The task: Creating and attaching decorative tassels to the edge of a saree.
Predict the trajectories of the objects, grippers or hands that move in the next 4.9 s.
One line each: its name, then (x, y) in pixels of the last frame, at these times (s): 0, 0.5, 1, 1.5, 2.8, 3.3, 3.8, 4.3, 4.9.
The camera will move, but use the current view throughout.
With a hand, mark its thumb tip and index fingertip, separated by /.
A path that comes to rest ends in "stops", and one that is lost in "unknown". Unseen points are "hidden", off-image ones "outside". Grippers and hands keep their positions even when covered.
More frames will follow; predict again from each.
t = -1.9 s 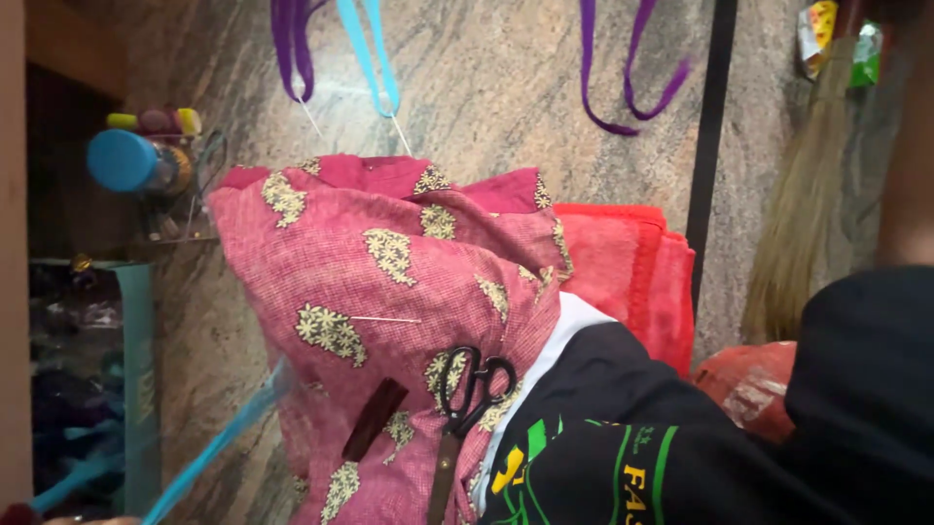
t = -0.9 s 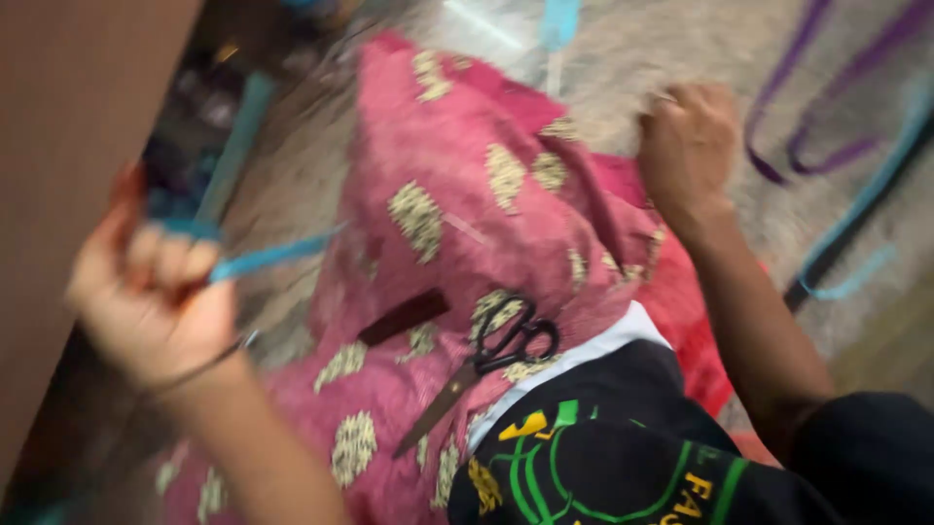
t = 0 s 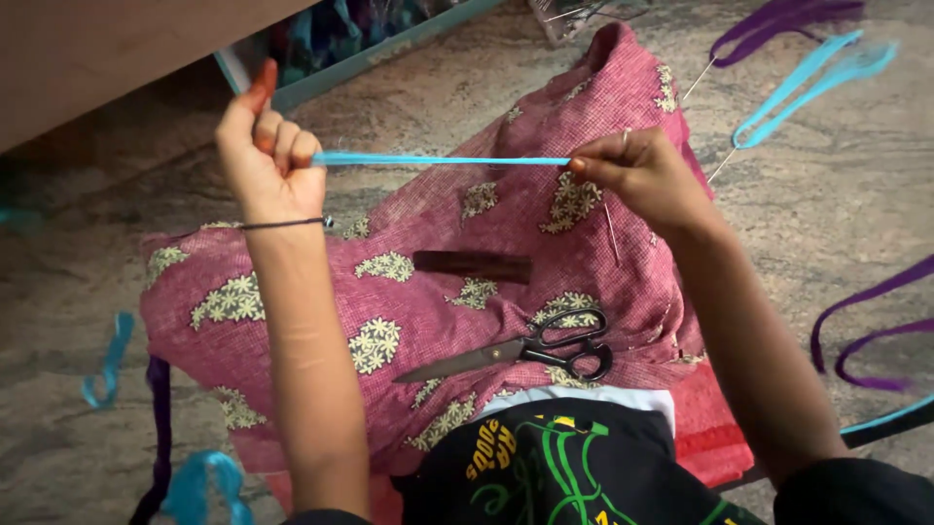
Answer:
short light blue thread bundle: (416, 159) (490, 169) (476, 173) (462, 177) (518, 170) (520, 176) (510, 182) (502, 179) (517, 177)
long silver needle: (611, 233) (611, 233) (611, 233) (611, 233) (624, 166) (618, 174) (574, 172) (551, 174) hidden
left hand: (257, 85)/(270, 69) (452, 125)/(454, 125) (606, 156)/(592, 134) (600, 181)/(600, 162) (565, 160)/(567, 158) (568, 167)/(567, 162) (542, 167)/(547, 158) (529, 164)/(539, 155) (511, 145)/(531, 169)
right hand: (577, 170)/(568, 166) (585, 153)/(581, 142) (605, 172)/(596, 161) (619, 171)/(604, 164) (618, 163)/(622, 164) (619, 171)/(623, 172) (591, 176)/(594, 172) (567, 185)/(567, 177) (574, 152)/(572, 149)

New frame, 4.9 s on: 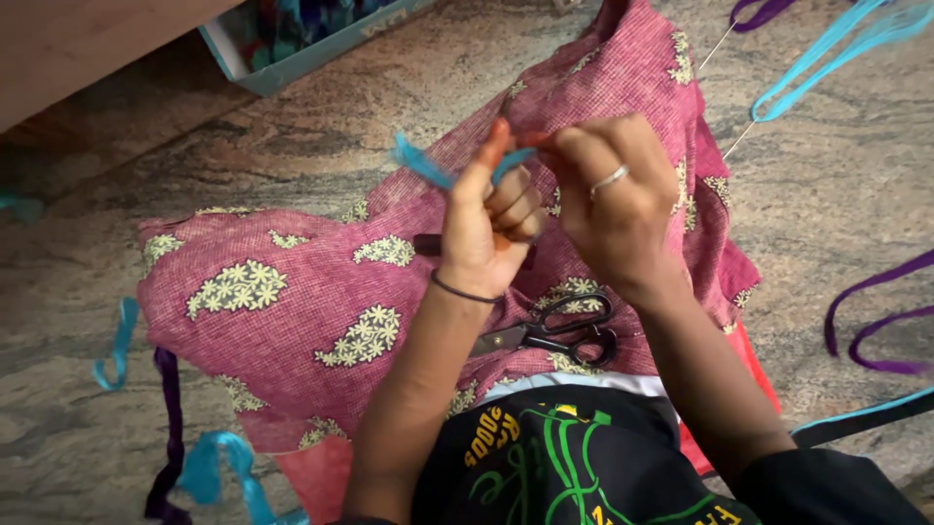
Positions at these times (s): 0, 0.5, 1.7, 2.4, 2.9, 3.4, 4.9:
short light blue thread bundle: (499, 169) (504, 177) (543, 171) (477, 192) (472, 189) (466, 185) (386, 90)
long silver needle: hidden hidden hidden (643, 125) (633, 122) (620, 122) (324, 158)
left hand: (493, 133)/(516, 159) (559, 183)/(548, 140) (586, 159)/(567, 144) (622, 113)/(620, 88) (604, 116)/(594, 108) (604, 111)/(593, 104) (470, 260)/(458, 243)
right hand: (560, 143)/(557, 140) (567, 149)/(562, 146) (598, 145)/(592, 146) (647, 140)/(641, 138) (638, 137)/(636, 133) (627, 140)/(624, 136) (341, 187)/(338, 170)

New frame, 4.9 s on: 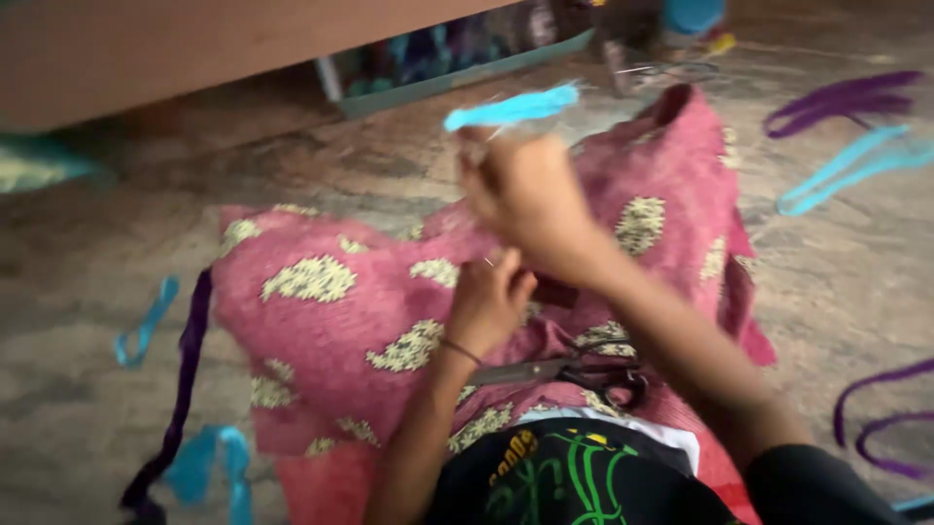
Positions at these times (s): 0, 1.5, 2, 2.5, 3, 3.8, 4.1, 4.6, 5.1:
short light blue thread bundle: (508, 109) (363, 285) stops
folded purple thread bundle: (839, 99) (839, 99) (839, 99) (839, 99) (839, 99) outside (889, 160) (882, 137) (829, 121)
long silver needle: (789, 149) (789, 149) (797, 154) (779, 160) (767, 172) outside hidden hidden hidden
left hand: (532, 276)/(523, 259) (448, 268)/(446, 267) (455, 281)/(450, 282) (485, 271)/(478, 281) (492, 250)/(496, 255) (705, 120)/(709, 96) outside outside outside
right hand: (468, 171)/(469, 157) (761, 185)/(771, 194) (751, 193)/(765, 193) (743, 174)/(750, 186) (738, 183)/(743, 195) outside outside unknown

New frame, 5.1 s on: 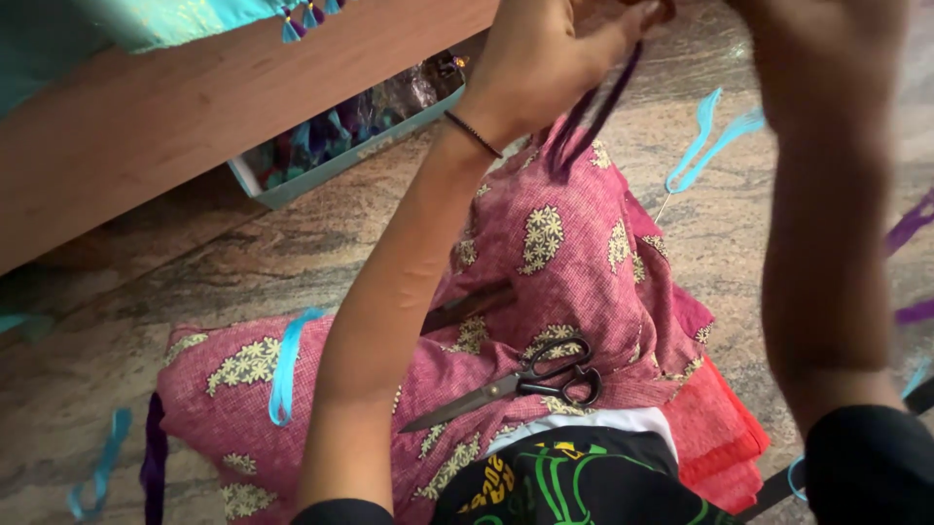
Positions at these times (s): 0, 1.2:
folded purple thread bundle: (598, 105) (590, 187)
dark brown comb: (467, 306) (606, 231)
left hand: (646, 12)/(655, 5) (561, 232)/(569, 231)
right hand: (695, 2)/(693, 3) (626, 247)/(633, 246)

